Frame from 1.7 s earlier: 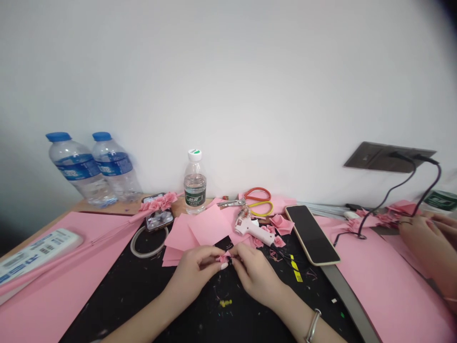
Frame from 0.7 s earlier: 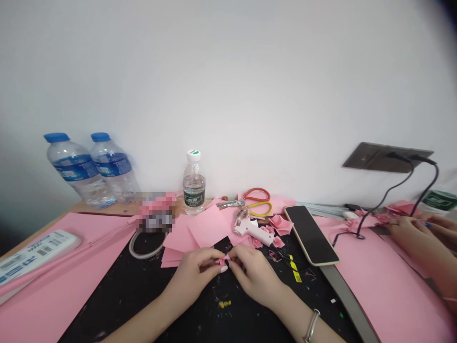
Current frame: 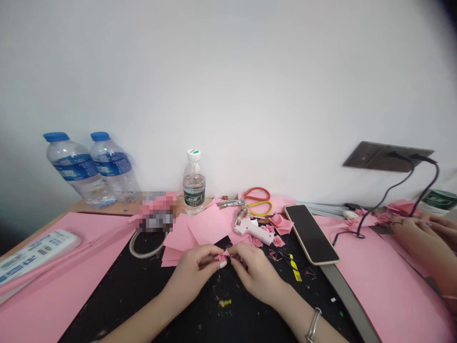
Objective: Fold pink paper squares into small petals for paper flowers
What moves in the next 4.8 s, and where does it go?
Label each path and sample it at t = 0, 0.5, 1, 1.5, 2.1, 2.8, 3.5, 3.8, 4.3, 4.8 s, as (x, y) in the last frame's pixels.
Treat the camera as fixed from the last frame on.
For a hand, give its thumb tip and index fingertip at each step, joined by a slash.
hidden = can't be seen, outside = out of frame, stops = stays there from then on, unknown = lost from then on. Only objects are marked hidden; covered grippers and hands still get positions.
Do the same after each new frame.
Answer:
small folded pink paper flower: (222, 257) (223, 258) (224, 260) (223, 265) (223, 265) (224, 265) (221, 259) (221, 254) (224, 264) (230, 251)
left hand: (226, 261)/(229, 258) (226, 263)/(229, 259) (226, 266)/(225, 256) (224, 269)/(225, 261) (225, 268)/(226, 261) (225, 268)/(226, 269) (224, 261)/(222, 264) (223, 256)/(219, 255) (225, 267)/(227, 270) (216, 246)/(220, 242)
right hand: (234, 259)/(226, 259) (235, 260)/(229, 262) (232, 261)/(228, 263) (232, 263)/(228, 268) (232, 262)/(231, 272) (231, 262)/(230, 272) (233, 257)/(226, 250) (242, 249)/(239, 260) (231, 262)/(229, 267) (232, 250)/(238, 261)

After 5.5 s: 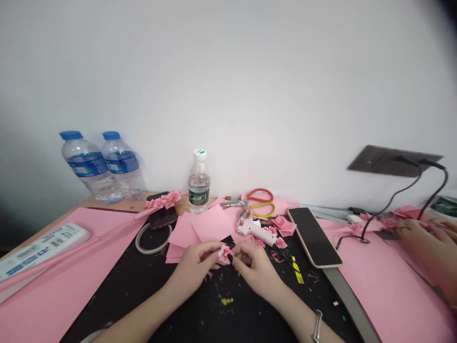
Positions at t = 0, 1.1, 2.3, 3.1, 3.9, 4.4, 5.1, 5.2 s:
left hand: (223, 251)/(230, 245) (222, 252)/(231, 248) (224, 255)/(222, 269) stops
right hand: (233, 257)/(229, 261) (237, 252)/(239, 261) (235, 257)/(237, 264) (234, 258)/(236, 266) (234, 257)/(235, 265) (233, 258)/(238, 269) stops

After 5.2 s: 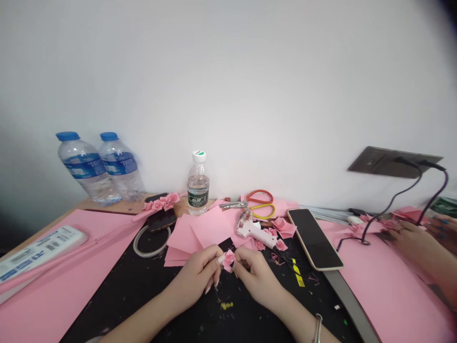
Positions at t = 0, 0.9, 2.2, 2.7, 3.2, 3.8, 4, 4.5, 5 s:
small folded pink paper flower: (228, 259) (227, 255) (224, 246) (228, 248) (227, 249) (229, 249) (230, 251) (229, 253) (229, 255)
left hand: (224, 255)/(223, 270) (221, 252)/(221, 266) (218, 245)/(216, 260) (225, 251)/(224, 263) (225, 254)/(227, 264) (225, 256)/(230, 267) (226, 259)/(229, 270) (226, 257)/(227, 269) (227, 258)/(226, 273)
right hand: (234, 262)/(239, 273) (233, 260)/(238, 273) (233, 259)/(238, 271) (238, 259)/(234, 255) (240, 257)/(235, 247) (242, 257)/(236, 248) (240, 257)/(234, 254) (241, 259)/(235, 257) (241, 260)/(235, 261)

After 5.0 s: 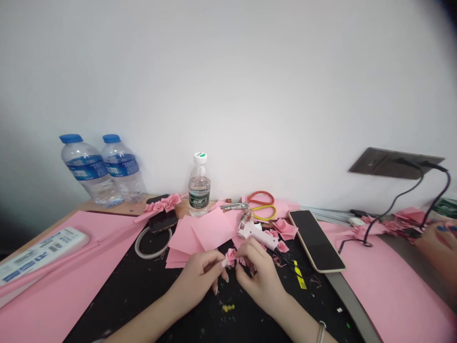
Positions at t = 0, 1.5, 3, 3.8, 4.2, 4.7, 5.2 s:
small folded pink paper flower: (231, 257) (228, 270) hidden hidden hidden hidden hidden
pink paper square: (213, 229) (213, 229) (217, 226) (219, 225) (218, 226) (226, 259) (235, 257)
left hand: (228, 260)/(227, 275) (227, 262)/(223, 276) (216, 252)/(223, 249) (217, 248)/(221, 238) (201, 235)/(203, 234) (205, 239)/(204, 250) (227, 257)/(236, 247)
right hand: (242, 263)/(237, 263) (241, 276)/(232, 273) (280, 226)/(274, 217) (250, 250)/(240, 240) (250, 249)/(247, 259) (244, 250)/(253, 248) (251, 250)/(248, 234)

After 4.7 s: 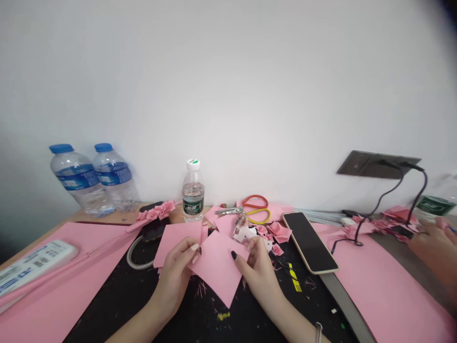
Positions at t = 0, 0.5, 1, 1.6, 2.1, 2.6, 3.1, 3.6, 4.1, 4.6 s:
pink paper square: (220, 265) (229, 262) (218, 261) (219, 262) (220, 262) (218, 274) (220, 278) (225, 274) (222, 274) (221, 274)
left hand: (199, 245)/(198, 256) (221, 263)/(231, 252) (207, 243)/(225, 239) (217, 257)/(224, 243) (217, 254)/(223, 245) (209, 244)/(207, 245) (210, 245)/(200, 258) (208, 242)/(214, 244) (206, 242)/(214, 245) (211, 245)/(210, 249)
right hand: (239, 255)/(247, 252) (245, 254)/(243, 238) (228, 279)/(219, 244) (226, 285)/(219, 246) (227, 265)/(227, 266) (225, 264)/(224, 273) (225, 272)/(222, 275) (231, 261)/(227, 270) (229, 264)/(226, 272) (228, 263)/(226, 273)

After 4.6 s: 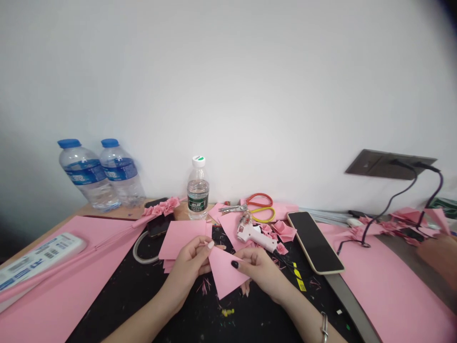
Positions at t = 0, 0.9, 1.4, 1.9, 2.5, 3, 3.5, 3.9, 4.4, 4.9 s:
pink paper square: (226, 272) (235, 295) (237, 304) (228, 258) (232, 291) (241, 272) (241, 268) (238, 261) (233, 254) (233, 263)
left hand: (216, 242)/(215, 246) (227, 262)/(219, 263) (231, 276)/(226, 281) (214, 245)/(209, 255) (230, 274)/(227, 283) (223, 257)/(216, 273) (230, 282)/(231, 251) (229, 273)/(231, 250) (220, 247)/(221, 262) (237, 274)/(239, 276)
right hand: (233, 261)/(231, 270) (232, 281)/(234, 284) (236, 284)/(240, 290) (264, 238)/(269, 253) (239, 262)/(238, 270) (251, 244)/(253, 259) (251, 238)/(251, 242) (249, 248)/(239, 240) (238, 257)/(234, 242) (239, 256)/(232, 256)

